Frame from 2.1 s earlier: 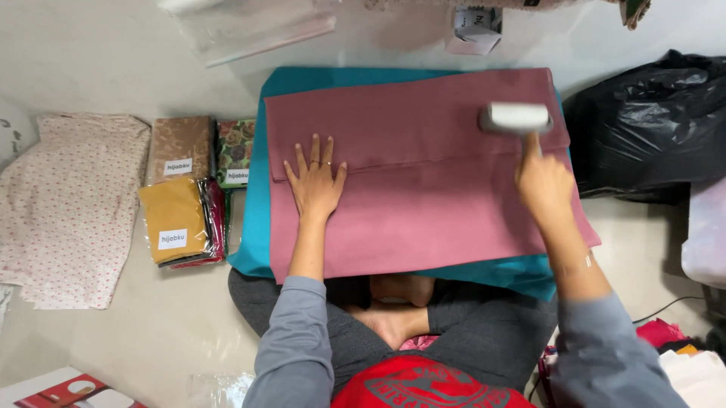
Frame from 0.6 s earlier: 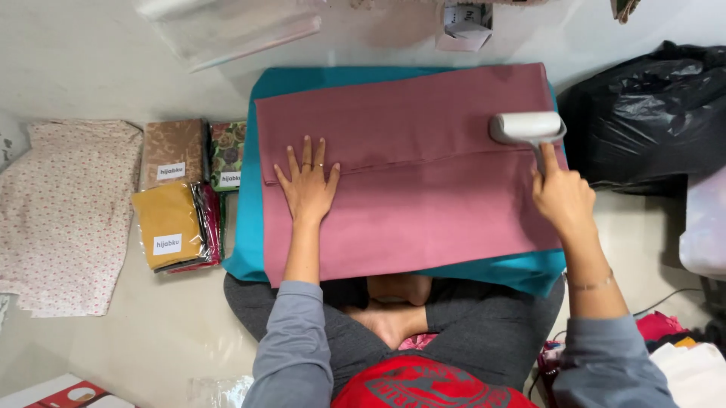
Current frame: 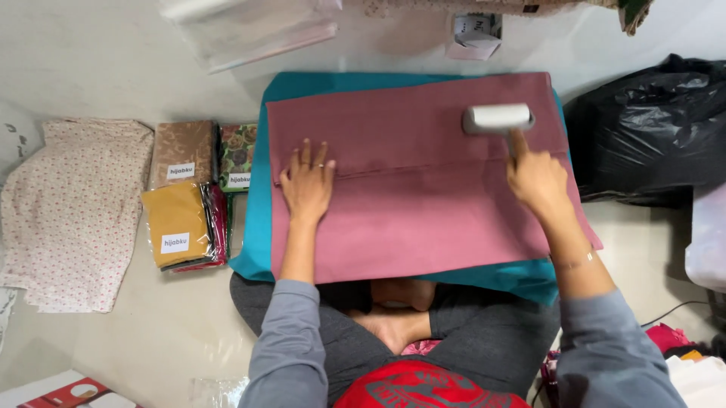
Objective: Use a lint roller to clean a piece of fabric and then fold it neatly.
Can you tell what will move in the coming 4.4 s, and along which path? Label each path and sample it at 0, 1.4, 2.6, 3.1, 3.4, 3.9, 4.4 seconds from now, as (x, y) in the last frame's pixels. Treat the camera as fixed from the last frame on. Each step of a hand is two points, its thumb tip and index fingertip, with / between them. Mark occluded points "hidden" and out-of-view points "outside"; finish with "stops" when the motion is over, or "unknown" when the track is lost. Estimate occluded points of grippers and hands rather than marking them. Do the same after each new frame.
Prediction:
white lint roller: (500, 120) (375, 123) (293, 128) (306, 152) (291, 131) (377, 120) (487, 136)
left hand: (331, 165)/(320, 142) (287, 177)/(286, 151) (285, 180)/(270, 153) (281, 179)/(268, 151) (280, 172)/(268, 149) (301, 166)/(287, 147) (305, 162)/(284, 145)
right hand: (509, 152)/(518, 120) (391, 158)/(392, 125) (314, 161)/(307, 128) (325, 185)/(322, 153) (310, 167)/(305, 132) (394, 145)/(391, 117) (489, 166)/(498, 138)

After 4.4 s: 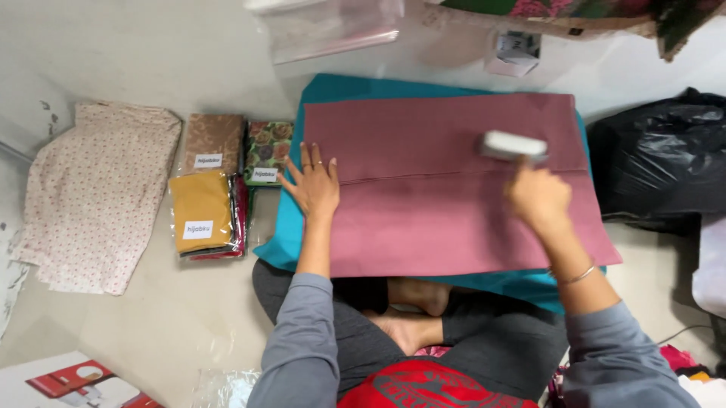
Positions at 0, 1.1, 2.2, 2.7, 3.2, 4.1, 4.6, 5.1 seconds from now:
white lint roller: (515, 148) (492, 226) (488, 222) (580, 250) (633, 206) outside stops
left hand: (331, 162)/(312, 143) (334, 168)/(306, 147) (382, 220)/(363, 185) (380, 220)/(363, 185) (382, 221)/(364, 187) (378, 279)/(396, 247) (336, 270)/(342, 255) (312, 248)/(318, 237)
right hand: (515, 177)/(525, 151) (523, 273)/(520, 235) (510, 277)/(507, 238) (617, 291)/(631, 259) outside (562, 265)/(561, 240) (592, 265)/(591, 249) (607, 252)/(604, 238)

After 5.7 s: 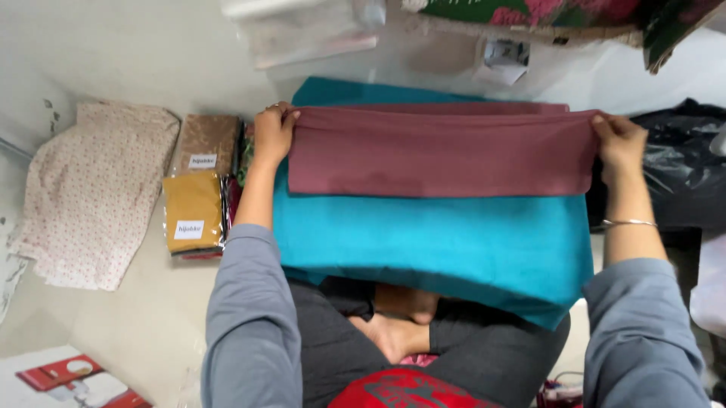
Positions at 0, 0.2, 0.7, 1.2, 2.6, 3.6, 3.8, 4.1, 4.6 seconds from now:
dusty pink fabric: (440, 151) (435, 147) (433, 145) (446, 157) (434, 235) (429, 210) (431, 210) (440, 191) (440, 188)
left hand: (297, 113)/(294, 111) (299, 105)/(295, 103) (310, 108)/(306, 105) (277, 134)/(276, 126) (290, 266)/(294, 271) (297, 165)/(297, 162) (293, 163)/(294, 161) (287, 134)/(289, 129) (288, 211)/(291, 216)
right hand: (595, 119)/(594, 116) (575, 104)/(578, 109) (558, 95)/(560, 96) (646, 130)/(640, 135) (653, 258)/(642, 270) (556, 171)/(560, 171) (563, 170)/(564, 172) (604, 140)/(601, 146) (640, 212)/(633, 219)

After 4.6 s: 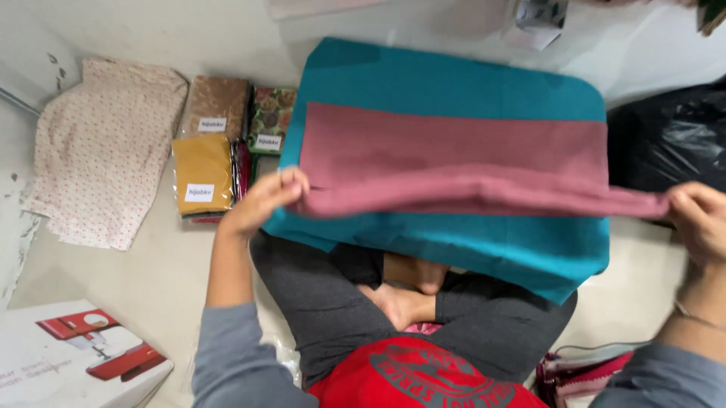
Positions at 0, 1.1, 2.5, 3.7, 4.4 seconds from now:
dusty pink fabric: (459, 165) (453, 197) (457, 192) (460, 176) (454, 174)
left hand: (300, 186)/(303, 190) (319, 184)/(328, 179) (323, 255)/(328, 246) (297, 137)/(298, 137) (320, 133)/(314, 129)
right hand: (673, 196)/(664, 205) (577, 197)/(578, 193) (585, 291)/(585, 284) (661, 149)/(663, 145) (593, 145)/(600, 141)

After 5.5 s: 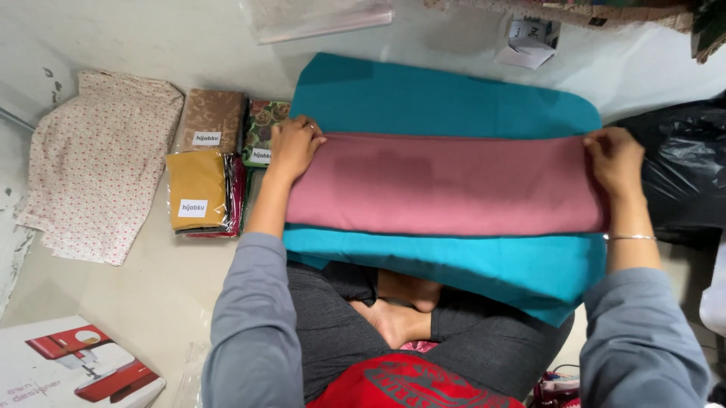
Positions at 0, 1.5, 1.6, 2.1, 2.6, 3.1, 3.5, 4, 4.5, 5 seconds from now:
white lint roller: hidden hidden hidden hidden hidden hidden outside outside (523, 144) (343, 157)
dusty pink fabric: (446, 185) (440, 177) (449, 157) (448, 171) (445, 177) stops
left hand: (324, 138)/(319, 136) (262, 106)/(257, 108) (260, 96)/(257, 97) (299, 199)/(297, 194) (302, 197)/(299, 192) (361, 173)/(352, 169) (401, 172)/(397, 139) (364, 164)/(355, 130) (348, 152)/(338, 126) (271, 147)/(289, 119)
right hand: (585, 142)/(588, 141) (664, 154)/(656, 145) (677, 136)/(670, 133) (603, 227)/(602, 214) (590, 231)/(594, 224) (540, 183)/(544, 175) (419, 170)/(429, 139) (716, 181)/outside outside (366, 208)/(360, 172)

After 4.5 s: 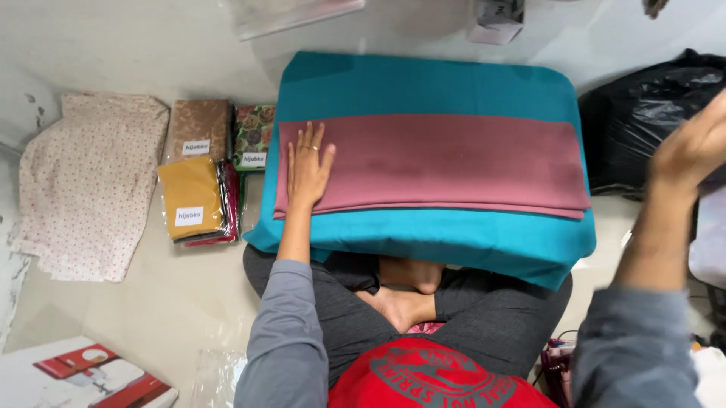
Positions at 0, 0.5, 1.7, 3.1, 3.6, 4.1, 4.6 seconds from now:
white lint roller: (502, 119) (329, 151) (336, 191) (396, 130) (448, 169) (485, 198) (525, 183)
left hand: (334, 147)/(321, 123) (257, 150)/(272, 122) (249, 153)/(272, 122) (350, 162)/(326, 127) (349, 164)/(324, 127) (348, 161)/(323, 126) (427, 210)/(422, 192)
right hand: (725, 99)/(715, 94) (357, 200)/(347, 165) (355, 246)/(355, 205) (405, 171)/(411, 137) (460, 213)/(468, 177) (495, 244)/(506, 207) (533, 219)/(548, 188)

